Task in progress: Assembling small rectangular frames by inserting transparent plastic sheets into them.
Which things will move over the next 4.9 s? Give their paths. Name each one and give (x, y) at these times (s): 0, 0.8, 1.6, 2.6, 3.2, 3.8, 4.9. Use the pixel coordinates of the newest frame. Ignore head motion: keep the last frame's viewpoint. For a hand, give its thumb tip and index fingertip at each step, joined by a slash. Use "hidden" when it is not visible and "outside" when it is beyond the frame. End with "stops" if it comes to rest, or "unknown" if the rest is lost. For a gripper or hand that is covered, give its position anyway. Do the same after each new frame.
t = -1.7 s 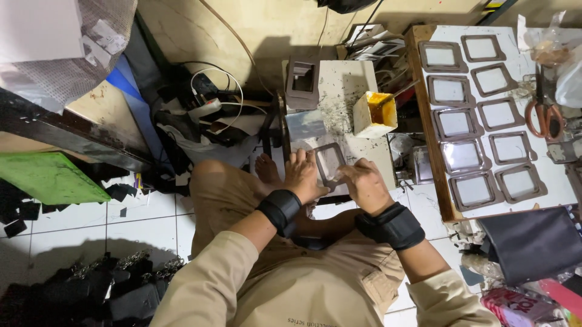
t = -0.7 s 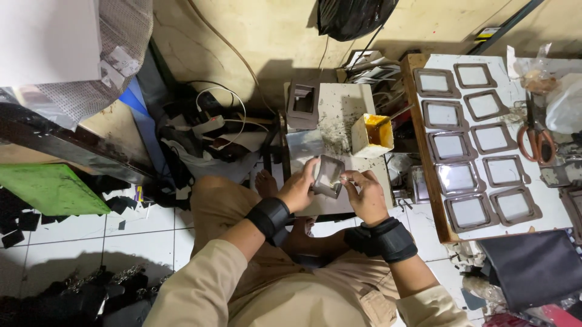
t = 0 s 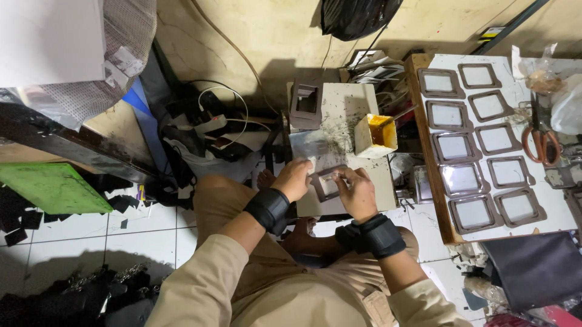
transparent plastic sheet: hidden hidden hidden hidden hidden (314, 143) (350, 160)
small glue applicator stick: (334, 176) (323, 178) (327, 193) (397, 141) (379, 137) (387, 133) (377, 143)
left hand: (310, 178)/(311, 168) (313, 181)/(308, 174) (312, 182)/(306, 172) (311, 143)/(310, 133) (305, 152)/(300, 136) (308, 143)/(311, 140) (342, 175)/(354, 163)
right hand: (334, 179)/(335, 174) (325, 180)/(323, 176) (333, 193)/(327, 192) (400, 146)/(403, 142) (383, 139)/(385, 132) (395, 131)/(394, 126) (387, 145)/(388, 134)

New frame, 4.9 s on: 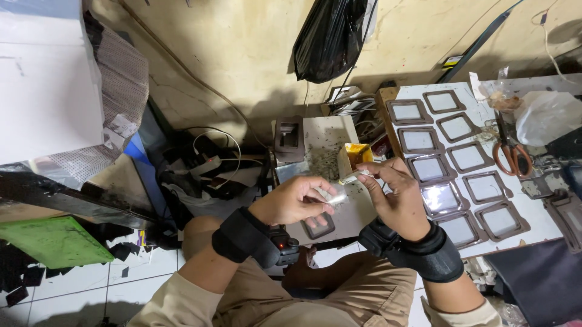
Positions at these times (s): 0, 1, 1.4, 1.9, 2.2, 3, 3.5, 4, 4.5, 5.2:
transparent plastic sheet: (331, 193) (332, 191) (333, 183) (334, 183) (331, 181) (327, 182) (327, 172) (326, 175) stops
small glue applicator stick: (351, 177) (353, 195) (368, 177) (365, 168) (361, 176) (356, 198) (372, 182) (369, 177) (364, 174) (356, 185)
left hand: (324, 209)/(335, 196) (321, 199)/(332, 185) (329, 192)/(325, 183) (332, 194)/(328, 183) (332, 192)/(326, 180) (328, 182)/(321, 172) (326, 184)/(310, 173) (325, 185)/(319, 176) (328, 189)/(325, 183) (327, 185)/(324, 180)
right hand: (360, 178)/(359, 168) (365, 193)/(362, 187) (379, 181)/(383, 175) (369, 169)/(374, 168) (366, 178)/(369, 178) (365, 200)/(365, 197) (384, 186)/(389, 184) (378, 179)/(382, 177) (370, 175)/(372, 171) (363, 189)/(365, 185)

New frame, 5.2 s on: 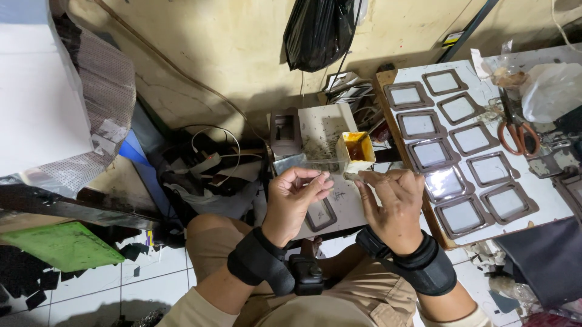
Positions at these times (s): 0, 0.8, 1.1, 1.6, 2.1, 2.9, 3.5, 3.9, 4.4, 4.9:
transparent plastic sheet: (322, 169) (317, 163) (312, 164) (295, 166) (312, 163) (315, 170) (318, 171) (318, 169) (316, 166) (312, 165)
small glue applicator stick: (352, 176) (345, 189) (373, 169) (361, 150) (361, 153) (347, 150) (348, 157) (346, 170) (340, 187) (357, 191)
left hand: (323, 178)/(320, 172) (318, 168)/(314, 164) (310, 163)/(305, 160) (303, 166)/(290, 162) (308, 169)/(299, 158) (319, 175)/(312, 158) (321, 175)/(316, 158) (322, 172)/(316, 155) (321, 170)/(314, 154) (315, 169)/(306, 154)
right hand: (360, 179)/(361, 176) (350, 192)/(351, 189) (377, 173)/(383, 174) (366, 149)/(366, 146) (363, 151)/(365, 147) (352, 149)/(357, 144) (355, 158)/(360, 151) (353, 172)/(356, 166) (349, 188)/(349, 183) (370, 195)/(370, 187)

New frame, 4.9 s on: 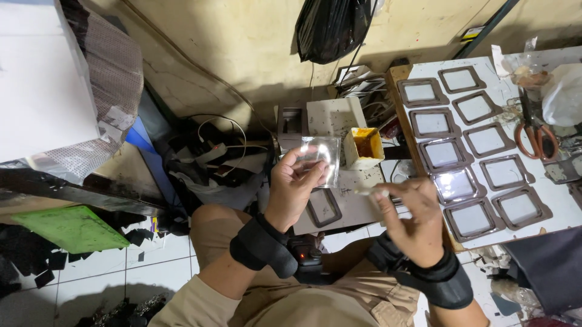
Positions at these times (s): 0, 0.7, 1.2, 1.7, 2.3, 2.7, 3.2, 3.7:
transparent plastic sheet: (320, 162) (309, 167) (310, 168) (318, 167) (326, 171) (337, 181) (363, 191) (360, 192)
small glue applicator stick: (366, 191) (380, 179) (378, 171) (366, 173) hidden hidden hidden hidden
left hand: (323, 166)/(315, 150) (316, 163)/(307, 148) (315, 165)/(306, 150) (318, 167)/(310, 152) (327, 176)/(323, 157) (305, 160)/(317, 169) (322, 226)/(323, 220) (317, 225)/(317, 225)
right hand: (379, 195)/(379, 187) (379, 187)/(379, 180) (369, 186)/(371, 185) (365, 180)/(370, 175) (348, 182)/(350, 179) (357, 186)/(355, 187) (377, 186)/(378, 186) (377, 196)/(378, 189)

